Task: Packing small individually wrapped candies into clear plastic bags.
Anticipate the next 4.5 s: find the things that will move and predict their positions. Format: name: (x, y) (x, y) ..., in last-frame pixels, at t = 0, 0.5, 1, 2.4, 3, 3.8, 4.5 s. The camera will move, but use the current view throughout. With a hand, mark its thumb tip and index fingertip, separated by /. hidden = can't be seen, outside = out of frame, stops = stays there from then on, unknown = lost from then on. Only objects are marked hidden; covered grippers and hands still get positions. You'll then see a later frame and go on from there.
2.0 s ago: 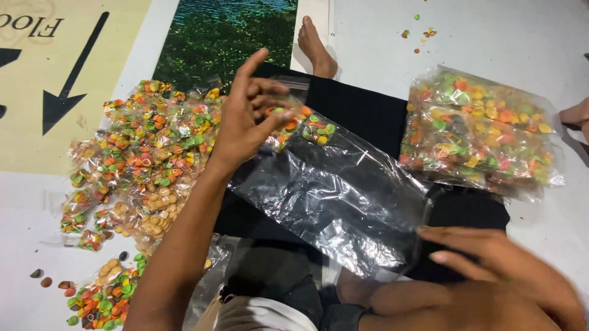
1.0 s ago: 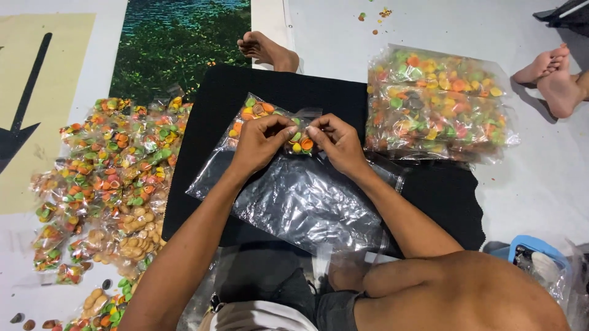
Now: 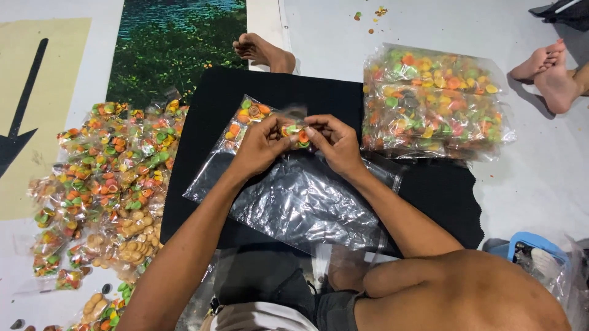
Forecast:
right hand: (307, 131)/(305, 120) (298, 143)/(301, 120) (302, 138)/(303, 120) (304, 135)/(302, 133) (305, 135)/(304, 127) (315, 131)/(308, 118) (310, 132)/(307, 125)

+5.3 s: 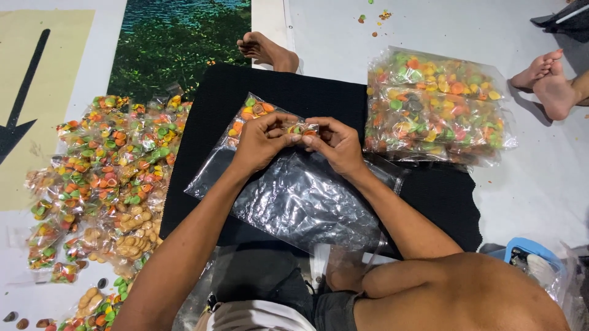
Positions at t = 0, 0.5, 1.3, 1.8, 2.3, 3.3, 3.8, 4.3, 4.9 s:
large clear plastic bag: (293, 186) (293, 186) (293, 186) (293, 186) (298, 176) (289, 163) (289, 166) (291, 166) (286, 165)
small packet of colorful candies: (301, 131) (304, 127) (310, 125) (318, 120) (396, 186) (392, 215) (392, 213) (395, 215) (400, 197)
left hand: (296, 138)/(294, 118) (297, 125)/(295, 127) (301, 132)/(306, 116) (303, 130)/(302, 107) (264, 179)/(244, 151) (337, 212)/(329, 216) (333, 216)/(324, 215) (327, 210)/(326, 210) (332, 216)/(329, 219)
right hand: (305, 135)/(306, 120) (313, 129)/(315, 120) (310, 132)/(315, 110) (318, 122)/(323, 105) (408, 184)/(407, 175) (412, 214)/(402, 211) (411, 212)/(400, 209) (413, 214)/(404, 211) (418, 198)/(413, 192)

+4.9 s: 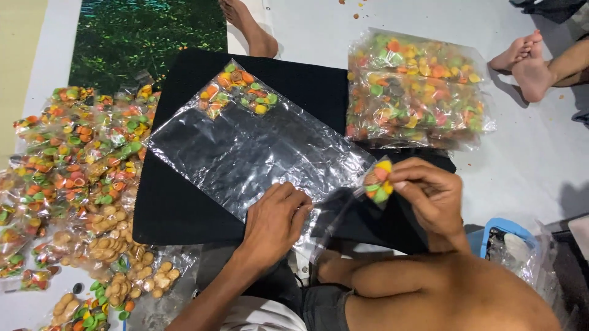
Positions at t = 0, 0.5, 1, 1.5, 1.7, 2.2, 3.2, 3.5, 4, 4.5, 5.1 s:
large clear plastic bag: (260, 154) (261, 156) (248, 156) (248, 153) (251, 157) (261, 163) (264, 158) (263, 157) (267, 151) (265, 166) (265, 166)
small packet of colorful candies: (378, 182) (323, 196) (257, 155) (241, 133) (233, 122) (233, 118) (234, 114) (231, 125) stops
left hand: (309, 206)/(306, 208) (314, 201)/(313, 201) (318, 192)/(316, 196) (325, 186)/(317, 194) (331, 196)/(324, 195) (233, 163)/(206, 130) (234, 155)/(202, 116) (235, 158)/(200, 118) (229, 153)/(188, 114) (233, 155)/(193, 117) (38, 191)/outside
right hand: (395, 183)/(390, 178) (342, 201)/(326, 194) (285, 203)/(265, 153) (259, 153)/(245, 130) (257, 145)/(240, 121) (240, 161)/(227, 126) (249, 158)/(235, 124) (279, 172)/(267, 135) (343, 128)/(341, 114) (309, 169)/(297, 138) (309, 171)/(299, 142)

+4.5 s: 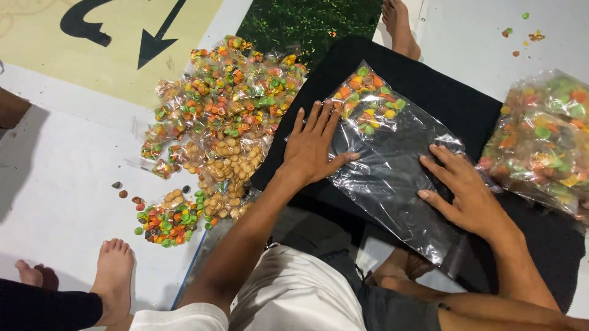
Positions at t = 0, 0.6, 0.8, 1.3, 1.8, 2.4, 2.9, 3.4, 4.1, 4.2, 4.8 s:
small packet of colorful candies: hidden hidden (174, 102) (179, 97) (388, 112) (445, 167) (445, 164) (446, 155) (438, 162) (438, 166) (442, 167)
left hand: (355, 154)/(333, 108) (187, 122)/(164, 113) (198, 115)/(167, 110) (197, 107)/(185, 103) (389, 133)/(387, 100) (438, 172)/(442, 159) (438, 160)/(445, 159) (440, 174)/(434, 167) (432, 169)/(437, 152) (434, 170)/(436, 159) (436, 163)/(440, 159)
right hand: (424, 195)/(424, 161) (422, 197)/(424, 166) (427, 197)/(429, 164) (430, 194)/(433, 163) (436, 188)/(442, 162) (454, 163)/(451, 164) (457, 165)/(453, 160) (452, 173)/(453, 171) (442, 173)/(450, 155) (441, 174)/(447, 161) (442, 172)/(445, 163)

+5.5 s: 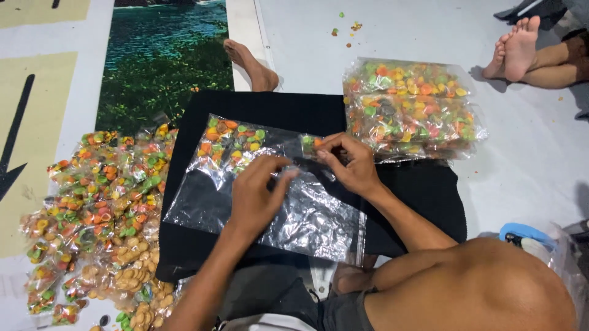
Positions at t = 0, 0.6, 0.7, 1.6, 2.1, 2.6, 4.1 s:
large clear plastic bag: (269, 191) (250, 180) (249, 178) (247, 170) stops
small packet of colorful candies: (313, 145) (313, 147) (313, 147) (314, 149) (312, 153) (321, 183) (243, 187)
left hand: (298, 175)/(294, 162) (256, 191)/(234, 170) (281, 205)/(261, 188) (296, 216)/(294, 216) (307, 220)/(299, 220) (265, 190)/(268, 198) (255, 234)/(240, 224)
right hand: (318, 151)/(320, 152) (320, 156)/(325, 159) (320, 155)/(325, 159) (322, 157)/(326, 158) (320, 159)/(324, 164) (331, 189)/(335, 185) (274, 202)/(256, 184)

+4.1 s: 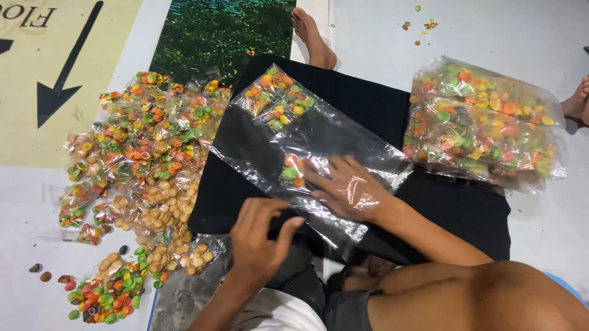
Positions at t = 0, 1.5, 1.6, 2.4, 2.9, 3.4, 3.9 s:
large clear plastic bag: (308, 156) (307, 170) (307, 171) (314, 170) (318, 169) (328, 176) (319, 173)
small packet of colorful candies: (294, 170) (260, 165) (261, 164) (248, 140) (248, 130) (256, 133) (256, 133)
left hand: (301, 220)/(289, 206) (306, 237)/(318, 221) (305, 237)/(318, 221) (312, 241)/(325, 225) (312, 231)/(311, 194) (267, 176)/(243, 143) (273, 169)/(246, 139)
right hand: (317, 193)/(305, 170) (292, 189)/(273, 170) (291, 187)/(272, 172) (269, 178)/(253, 152) (282, 173)/(265, 147) (299, 171)/(292, 138) (291, 168)/(282, 144)

